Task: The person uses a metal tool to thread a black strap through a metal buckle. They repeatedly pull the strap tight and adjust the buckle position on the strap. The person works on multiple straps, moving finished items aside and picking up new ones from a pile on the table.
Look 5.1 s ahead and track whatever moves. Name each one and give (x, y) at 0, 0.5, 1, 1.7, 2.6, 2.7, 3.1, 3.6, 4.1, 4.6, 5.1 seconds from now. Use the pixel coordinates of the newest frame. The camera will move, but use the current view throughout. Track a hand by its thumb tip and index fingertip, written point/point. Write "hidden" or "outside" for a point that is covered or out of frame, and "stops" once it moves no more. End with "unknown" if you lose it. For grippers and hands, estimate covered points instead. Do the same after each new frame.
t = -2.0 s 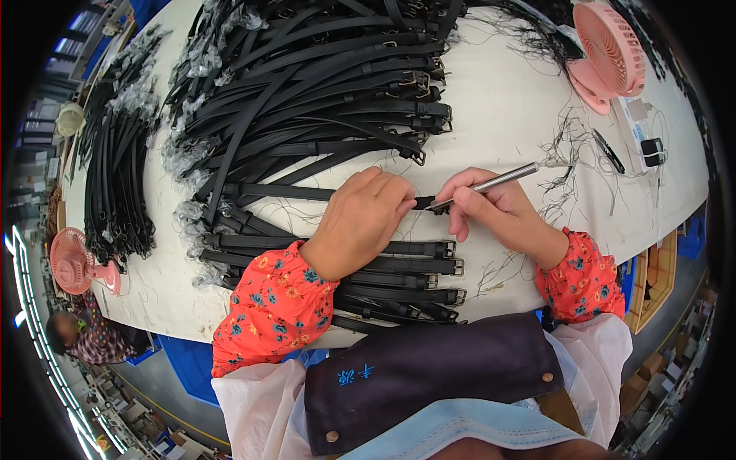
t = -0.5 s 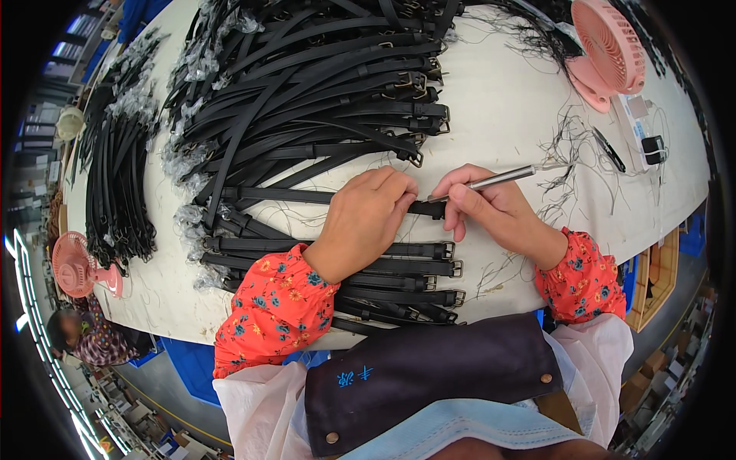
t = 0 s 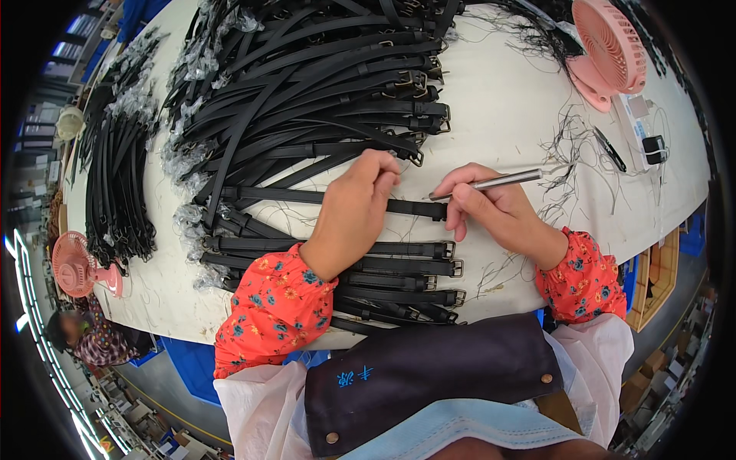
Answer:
silver pen-shaped metal tool: (489, 184) (495, 184) (493, 182) (487, 187) (489, 185) (490, 182) (486, 185) (486, 185) (506, 182) (496, 191) (459, 213)
black strap with buckle: (328, 199) (327, 197) (327, 199) (330, 201) (330, 200) (331, 200) (330, 201) (331, 200) (311, 246) (350, 232) (350, 232)
black strap with buckle: hidden hidden hidden hidden hidden hidden hidden hidden hidden (308, 178) (329, 204)
left hand: (398, 190)/(397, 180) (403, 217)/(404, 208) (410, 209)/(416, 198) (412, 208)/(411, 203) (410, 209)/(414, 198) (414, 214)/(417, 204) (413, 206)/(413, 201) (413, 206)/(411, 202) (398, 267)/(408, 254) (382, 201)/(382, 184) (408, 221)/(401, 196)
right hand: (456, 188)/(437, 194) (468, 186)/(444, 185) (463, 185)/(446, 198) (455, 196)/(442, 210) (457, 192)/(443, 206) (458, 189)/(444, 204) (454, 190)/(441, 204) (454, 191)/(441, 206) (478, 178)/(454, 179) (463, 191)/(450, 175) (432, 225)/(430, 207)

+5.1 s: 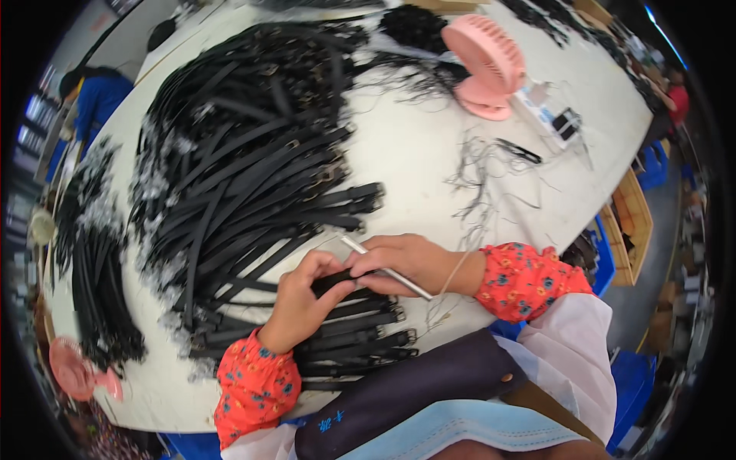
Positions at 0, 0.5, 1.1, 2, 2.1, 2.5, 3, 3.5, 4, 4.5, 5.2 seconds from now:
silver pen-shaped metal tool: (386, 268) (404, 213) (392, 259) (409, 217) (405, 222) (401, 234) stops
black strap with buckle: (279, 289) (277, 234) (277, 287) (276, 291) stops
left hand: (350, 287)/(338, 267) (198, 251)/(202, 228) (325, 281)/(324, 252) (356, 281)/(359, 271) (354, 276)/(354, 270) (348, 270)/(347, 266) (351, 272)/(348, 268) (348, 272)/(348, 263) (349, 276)/(351, 265) (350, 276)/(349, 269) (350, 276)/(348, 273)
right hand: (368, 285)/(359, 271) (377, 221)/(375, 207) (373, 273)/(365, 263) (385, 226)/(369, 226) (384, 230)/(370, 239) (376, 247)/(387, 276) (374, 253)/(389, 280) (373, 252)/(385, 279) (375, 246)/(389, 276) (374, 247)/(377, 271) (373, 248)/(386, 278)

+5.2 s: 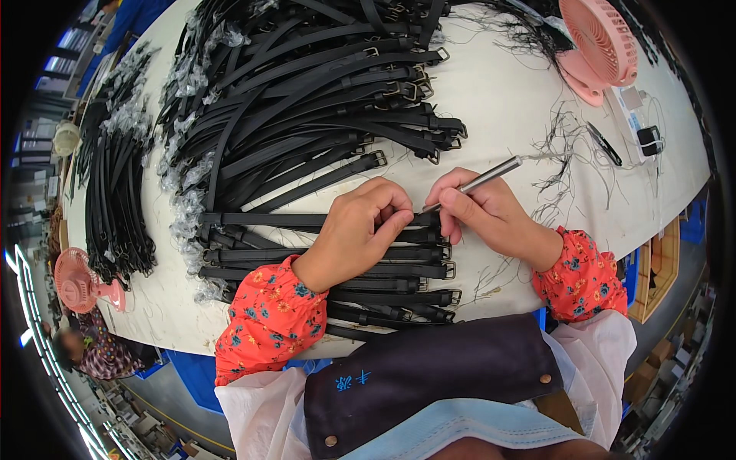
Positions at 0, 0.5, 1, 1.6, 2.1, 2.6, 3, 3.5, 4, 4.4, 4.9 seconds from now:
silver pen-shaped metal tool: (474, 184) (486, 179) (486, 184) (481, 185) (478, 186) (473, 187) (460, 166) (449, 160) (444, 162) (446, 166) (484, 184)
black strap with buckle: (320, 220) (319, 209) (317, 229) (320, 228) (320, 229) (319, 230) (329, 246) (357, 231) (351, 232) (334, 238) (314, 231)
left hand: (407, 217)/(405, 213) (398, 221)/(401, 208) (402, 228)/(403, 216) (402, 221)/(404, 216) (404, 219)/(404, 215) (400, 218)/(400, 214) (391, 215)/(398, 203) (394, 204)/(388, 200) (385, 202)/(380, 199) (372, 202)/(369, 205) (401, 206)/(400, 201)
right hand: (444, 193)/(446, 228) (459, 180)/(439, 192) (457, 186)/(438, 197) (449, 192)/(456, 233) (446, 195)/(454, 234) (443, 197)/(444, 228) (440, 176)/(428, 197) (433, 182)/(417, 193) (426, 186)/(417, 200) (426, 189)/(418, 204) (453, 189)/(439, 208)

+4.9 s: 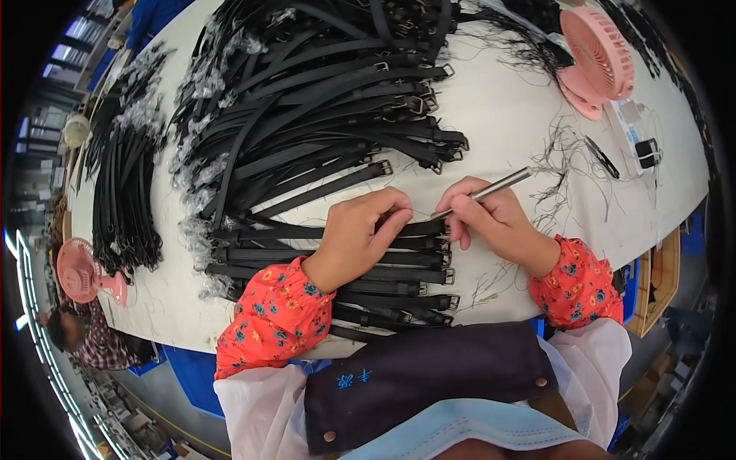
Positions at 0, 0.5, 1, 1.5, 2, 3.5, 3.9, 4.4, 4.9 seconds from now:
silver pen-shaped metal tool: (484, 193) (479, 197) (477, 196) (478, 196) (493, 198) (428, 215) (429, 215) (432, 216) (472, 210)
black strap with buckle: (322, 233) (322, 232) (323, 232) (323, 232) (310, 272) hidden hidden hidden hidden
black strap with buckle: (313, 194) (313, 194) (313, 194) (313, 194) (313, 194) (330, 229) (331, 226) (332, 229) (323, 232)
left hand: (405, 213)/(404, 208) (407, 213)/(406, 209) (407, 212)/(406, 210) (401, 207)/(403, 202) (401, 293)/(405, 285) (385, 212)/(388, 197) (383, 213)/(386, 198) (380, 208)/(384, 203) (397, 209)/(394, 207)
right hand: (454, 197)/(441, 216) (450, 202)/(437, 215) (448, 202)/(437, 215) (448, 202)/(437, 215) (465, 199)/(447, 201) (411, 232)/(407, 205) (412, 225)/(406, 207) (416, 218)/(409, 207) (447, 212)/(437, 192)

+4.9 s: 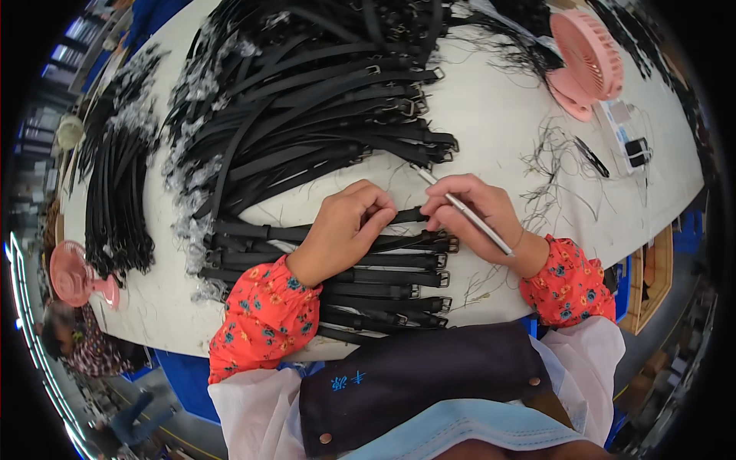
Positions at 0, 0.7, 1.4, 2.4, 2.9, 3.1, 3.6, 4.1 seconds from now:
silver pen-shaped metal tool: (463, 209) (466, 195) hidden (468, 195) (467, 196) (467, 197) (467, 196) (479, 191)
left hand: (389, 210)/(386, 209) (401, 214)/(397, 212) (399, 211)/(397, 209) (397, 221)/(394, 217) (396, 224)/(396, 219) (397, 223)/(395, 220) (396, 225)/(396, 219) (391, 224)/(392, 218)
right hand: (439, 212)/(429, 193) (441, 197)/(429, 211) unknown

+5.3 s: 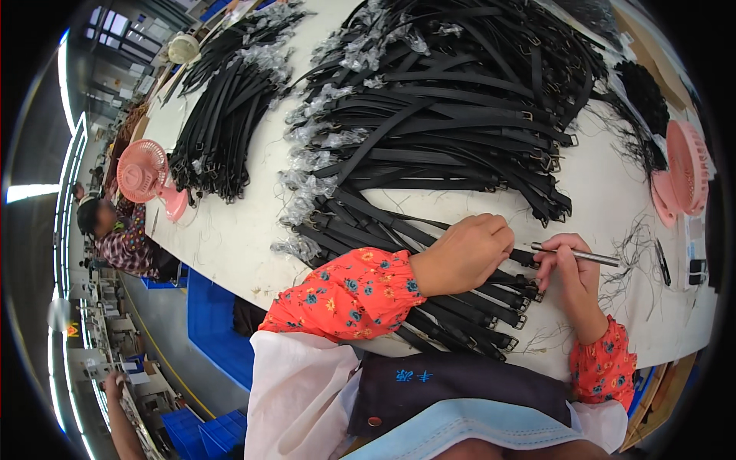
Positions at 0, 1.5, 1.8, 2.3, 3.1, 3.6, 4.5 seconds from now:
left hand: (504, 256)/(505, 249) (501, 259)/(506, 248) (503, 250)/(501, 244) (495, 269)/(495, 264) (494, 268)/(496, 261) (494, 260)/(501, 257) (500, 256)/(501, 250)
right hand: (561, 246)/(545, 246) (558, 253)/(539, 259) (551, 255)/(533, 258) stops

